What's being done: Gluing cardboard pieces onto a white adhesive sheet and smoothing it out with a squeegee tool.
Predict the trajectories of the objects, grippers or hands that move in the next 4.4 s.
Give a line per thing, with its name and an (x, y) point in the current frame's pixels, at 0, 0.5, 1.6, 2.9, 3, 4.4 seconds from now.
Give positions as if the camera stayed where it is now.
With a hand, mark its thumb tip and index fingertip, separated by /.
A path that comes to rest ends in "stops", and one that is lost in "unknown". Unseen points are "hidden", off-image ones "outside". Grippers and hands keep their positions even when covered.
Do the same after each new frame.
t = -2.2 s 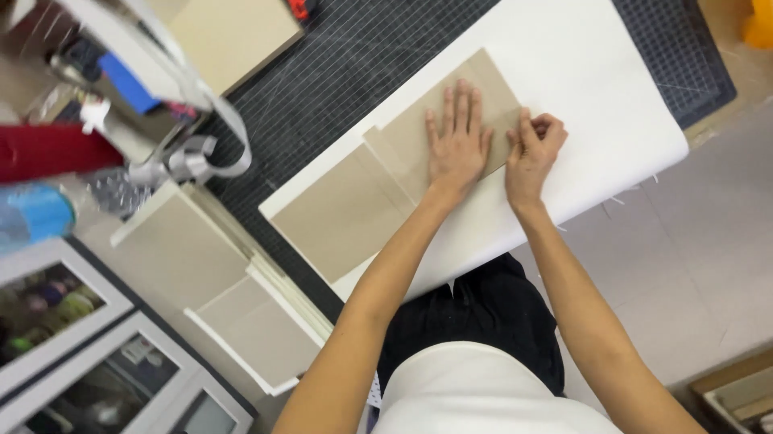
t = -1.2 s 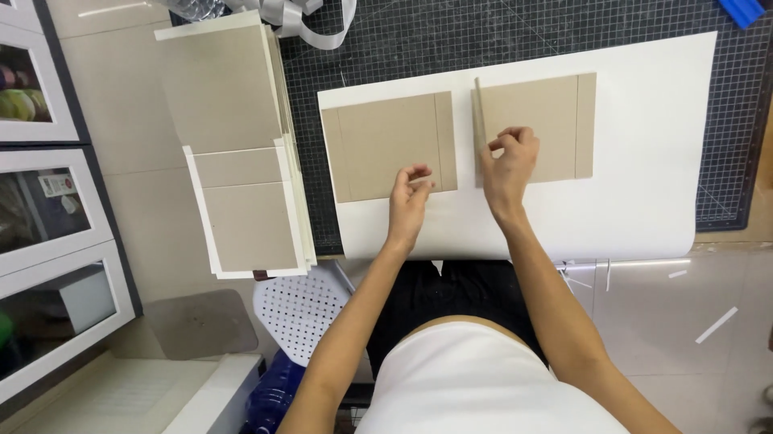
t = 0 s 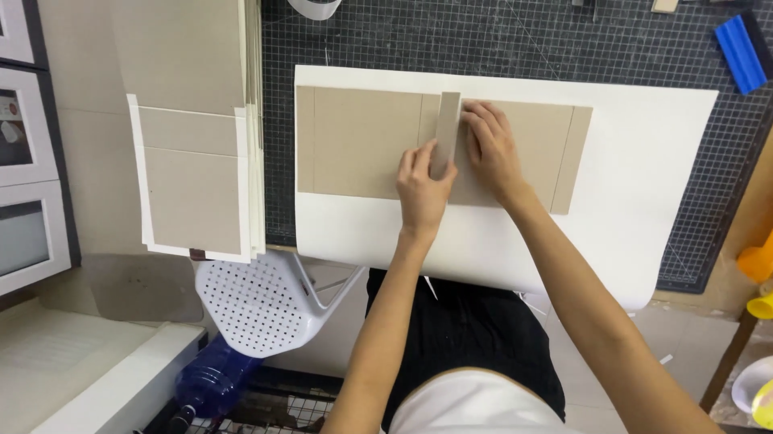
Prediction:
narrow cardboard strip: (446, 135) (447, 144) (446, 150) stops
left hand: (447, 160)/(434, 141) (450, 162)/(440, 140) (446, 196)/(445, 141) (489, 134)/(476, 104) (490, 134)/(476, 104) unknown
right hand: (467, 125)/(461, 114) (460, 126)/(454, 110) (457, 128)/(458, 110) (544, 136)/(576, 116) (545, 135)/(576, 116) (435, 223)/(444, 239)

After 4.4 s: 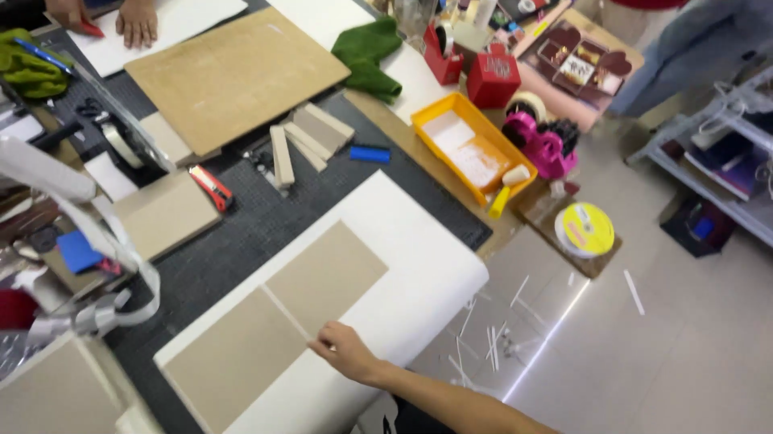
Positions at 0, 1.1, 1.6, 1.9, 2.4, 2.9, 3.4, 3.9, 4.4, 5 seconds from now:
large white adhesive sheet: (326, 319) (467, 418) outside outside (368, 320) (356, 297) stops
blue squeegee: (370, 153) (370, 153) (370, 153) (370, 153) (370, 153) (360, 156) (260, 293) (261, 293) (298, 348) (296, 262)
right hand: (310, 342)/(326, 345) outside unknown

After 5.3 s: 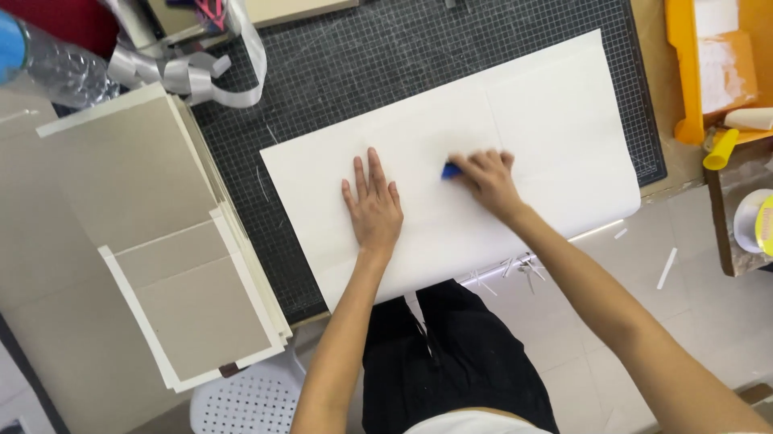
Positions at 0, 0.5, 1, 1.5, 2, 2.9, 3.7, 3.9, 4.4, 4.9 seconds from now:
blue squeegee: (454, 170) (460, 146) (482, 141) (427, 176) (384, 115) (460, 113) (374, 195) (379, 161) (369, 178) (399, 249)
left hand: (392, 186)/(375, 155) (393, 185)/(377, 154) (394, 186)/(379, 155) (395, 182)/(371, 158) (425, 192)/(390, 156) (427, 193)/(393, 168) (375, 193)/(353, 185) (389, 165)/(362, 149) (381, 184)/(352, 167) (409, 252)/(381, 238)
right hand: (453, 168)/(450, 148) (460, 149)/(458, 130) (479, 141)/(479, 126) (427, 173)/(416, 163) (385, 123)/(370, 103) (462, 100)/(452, 108) (425, 175)/(417, 156) (421, 179)/(414, 158) (420, 181)/(418, 161) (428, 173)/(421, 158)

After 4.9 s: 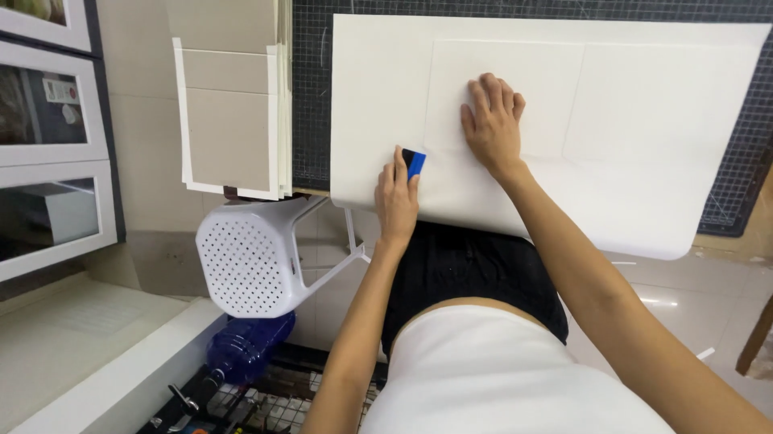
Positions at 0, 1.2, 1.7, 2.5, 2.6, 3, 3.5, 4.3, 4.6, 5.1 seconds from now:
blue squeegee: (411, 166) (582, 92) (594, 62) (505, 150) (484, 149) (470, 130) (520, 124) (456, 29) (442, 94) (433, 52)
left hand: (416, 171)/(397, 144) (434, 90)/(433, 50) (437, 87)/(431, 45) (438, 89)/(433, 48) (438, 90)/(432, 49) (436, 92)/(430, 50) (418, 86)/(423, 52) (418, 82)/(417, 46) (417, 78)/(417, 43) (417, 78)/(413, 41)
right hand: (473, 102)/(473, 82) (577, 95)/(612, 81) (589, 81)/(598, 56) (496, 162)/(484, 149) (473, 162)/(462, 148) (483, 142)/(488, 125) (510, 135)/(540, 118) (475, 59)/(456, 20) (460, 100)/(446, 79) (451, 63)/(435, 37)

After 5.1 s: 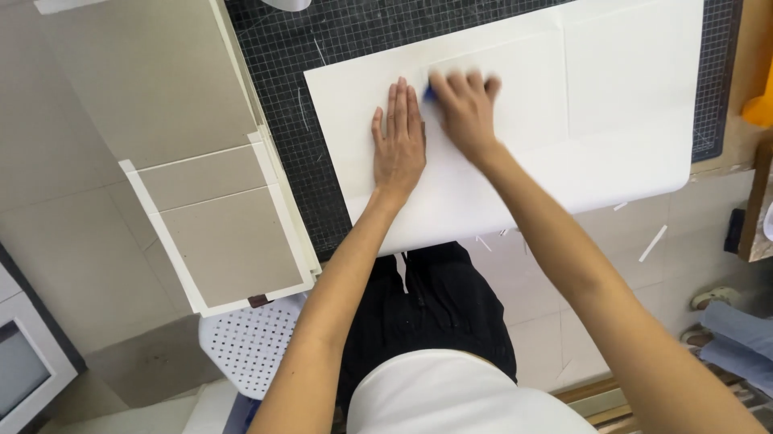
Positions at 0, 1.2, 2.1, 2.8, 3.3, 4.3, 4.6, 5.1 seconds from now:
blue squeegee: (434, 92) (454, 66) (550, 25) outside (544, 52) (487, 98) (537, 166) (562, 99)
left hand: (424, 121)/(413, 88) (411, 127)/(414, 89) (413, 128)/(419, 95) (437, 119)/(442, 94) (543, 54)/(553, 14) (503, 88)/(490, 53) (498, 166)/(499, 149) (438, 115)/(427, 78)
right hand: (455, 97)/(435, 78) (452, 83)/(451, 65) (541, 30)/(554, 5) (559, 1)/outside (572, 84)/(582, 63) (578, 119)/(564, 93) (538, 167)/(546, 144) (555, 103)/(570, 77)

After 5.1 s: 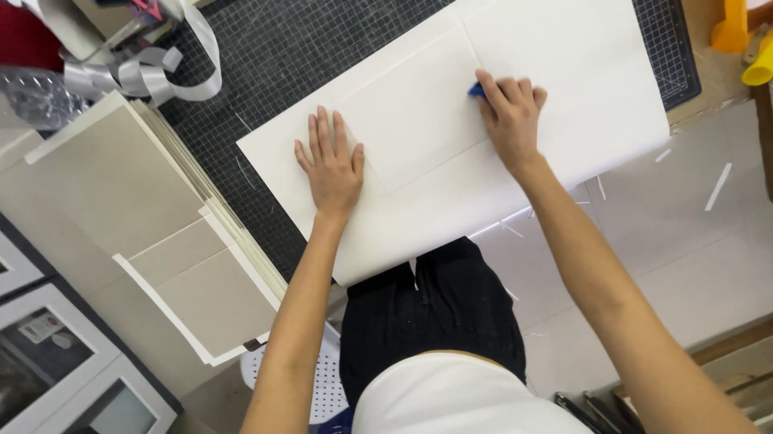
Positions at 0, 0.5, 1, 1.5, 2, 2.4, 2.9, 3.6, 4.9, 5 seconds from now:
blue squeegee: (481, 90) (476, 88) (466, 57) (455, 13) (480, 81) (444, 41) (396, 150) hidden (399, 60) (456, 14)
left hand: (359, 142)/(338, 112) (359, 141)/(334, 110) (359, 139)/(333, 108) (360, 139)/(335, 108) (364, 140)/(338, 109) (364, 141)/(339, 111) (361, 140)/(334, 112) (351, 139)/(329, 115) (320, 150)/(311, 116) (320, 148)/(310, 115)
right hand: (479, 95)/(478, 69) (477, 86)/(472, 68) (467, 60)/(462, 33) (458, 28)/(450, 6) (486, 93)/(474, 76) (450, 65)/(440, 42) (396, 141)/(380, 130) unknown

